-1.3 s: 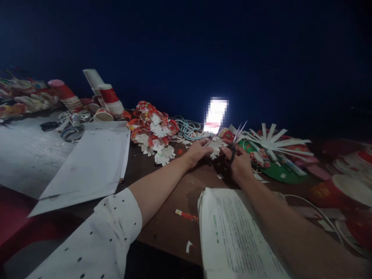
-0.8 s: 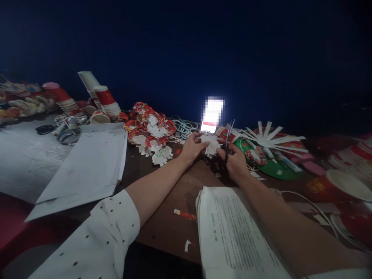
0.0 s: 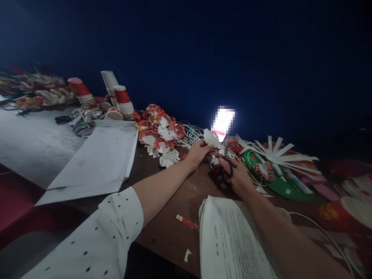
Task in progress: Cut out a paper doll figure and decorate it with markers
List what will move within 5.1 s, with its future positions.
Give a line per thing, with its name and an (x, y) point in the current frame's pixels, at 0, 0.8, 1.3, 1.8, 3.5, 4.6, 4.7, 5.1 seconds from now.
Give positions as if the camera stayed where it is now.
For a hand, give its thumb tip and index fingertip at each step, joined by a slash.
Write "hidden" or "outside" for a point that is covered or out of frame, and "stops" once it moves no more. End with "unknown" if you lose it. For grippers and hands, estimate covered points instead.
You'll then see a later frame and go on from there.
black-handled scissors: (226, 156) (219, 159) stops
right hand: (219, 159)/(216, 156) (212, 164)/(211, 160) stops

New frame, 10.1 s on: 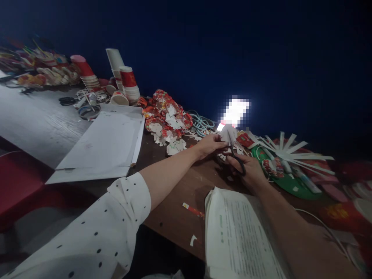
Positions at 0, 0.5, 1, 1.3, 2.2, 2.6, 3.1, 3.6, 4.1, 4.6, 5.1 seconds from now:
white paper cutout: (228, 133) (230, 134) (231, 135) (232, 136) (233, 135) (234, 136) (219, 123) (232, 138) (234, 142) (226, 135) (225, 138)
black-handled scissors: (232, 152) (232, 152) (233, 152) (233, 153) (233, 152) (232, 153) (228, 152) (249, 151) (249, 148) (250, 147) (247, 149)
left hand: (233, 143)/(227, 142) (231, 142)/(225, 143) (231, 144)/(226, 144) (232, 143)/(225, 144) (230, 142)/(225, 144) (231, 141)/(224, 143) (219, 131)/(216, 133) (234, 146)/(229, 145) (235, 153)/(232, 147) (226, 138)/(225, 139) (225, 140)/(223, 139)
right hand: (227, 157)/(222, 155) (226, 156)/(222, 154) (227, 156)/(223, 155) (227, 157)/(223, 156) (227, 157)/(223, 156) (227, 157)/(224, 157) (222, 161)/(220, 158) (236, 148)/(240, 144) (237, 148)/(243, 145) (236, 150)/(240, 143) (233, 150)/(237, 143)

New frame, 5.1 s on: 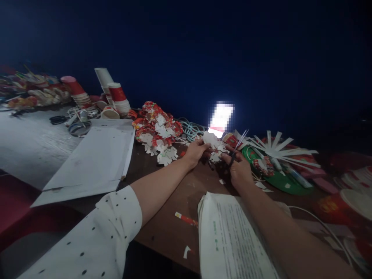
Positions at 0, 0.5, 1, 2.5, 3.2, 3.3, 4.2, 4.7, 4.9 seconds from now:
white paper cutout: (213, 142) (210, 136) (210, 136) (216, 140) (217, 141) (217, 141) (217, 140) (221, 140) (222, 141)
black-handled scissors: (235, 151) (224, 152) (217, 154) (219, 156) stops
left hand: (213, 143)/(211, 143) (212, 141)/(210, 141) (212, 141)/(210, 141) (218, 147)/(214, 148) (220, 148)/(215, 149) (220, 148)/(214, 149) (221, 151)/(216, 148) (219, 147)/(214, 148) (218, 146)/(213, 147)
right hand: (221, 153)/(226, 146) (216, 154)/(215, 155) (210, 160)/(209, 161) (212, 158)/(215, 166) (215, 159)/(219, 168) (215, 159)/(218, 168) (216, 159)/(218, 167) (216, 159)/(215, 163) (216, 160)/(213, 160)

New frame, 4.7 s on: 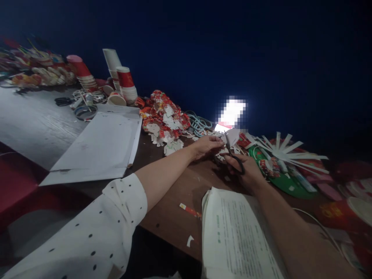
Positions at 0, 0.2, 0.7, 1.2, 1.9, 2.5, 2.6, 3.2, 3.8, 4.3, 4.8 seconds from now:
white paper cutout: (232, 137) (232, 138) (234, 140) (234, 141) (227, 132) (234, 141) (235, 141) (229, 141) (225, 140) (225, 144) (222, 139)
black-handled scissors: (230, 152) (230, 152) (230, 153) (229, 153) (247, 145) (246, 146) (246, 146) (243, 148) (249, 148) (242, 148) (239, 149)
left hand: (229, 143)/(223, 144) (228, 143)/(222, 144) (225, 141)/(223, 144) (225, 141)/(222, 142) (226, 139)/(220, 139) (230, 152)/(228, 150) (230, 154)/(229, 152) (226, 144)/(222, 145) (223, 140)/(220, 141) (226, 143)/(222, 143) (219, 138)/(217, 138)
right hand: (224, 156)/(222, 160) (224, 156)/(220, 156) (225, 157)/(221, 157) (223, 158)/(220, 157) (232, 149)/(235, 143) (234, 148)/(238, 143) (234, 148)/(239, 142) (235, 152)/(238, 143) (236, 147)/(239, 142) (229, 151)/(233, 145) (226, 150)/(228, 147)

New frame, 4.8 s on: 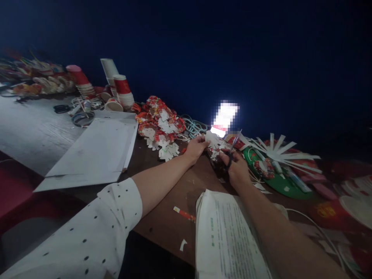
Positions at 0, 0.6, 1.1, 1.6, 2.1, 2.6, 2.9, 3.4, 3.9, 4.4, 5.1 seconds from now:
white paper cutout: (215, 142) (217, 142) (218, 142) (219, 144) (222, 147) (220, 146) (220, 146) (219, 145) (217, 145) stops
black-handled scissors: (232, 150) (224, 155) stops
left hand: (213, 141)/(211, 141) (215, 142)/(209, 139) (216, 141)/(210, 141) (219, 142)/(212, 144) (220, 144)/(213, 146) (219, 144)/(213, 146) (220, 145)/(213, 146) (218, 142)/(212, 145) stops
right hand: (219, 152)/(222, 149) (217, 153)/(218, 151) (218, 154)/(216, 152) (215, 156)/(214, 156) (217, 155)/(217, 156) (216, 154)/(219, 158) (216, 154)/(219, 158) (217, 154)/(219, 157) (217, 153)/(218, 156) stops

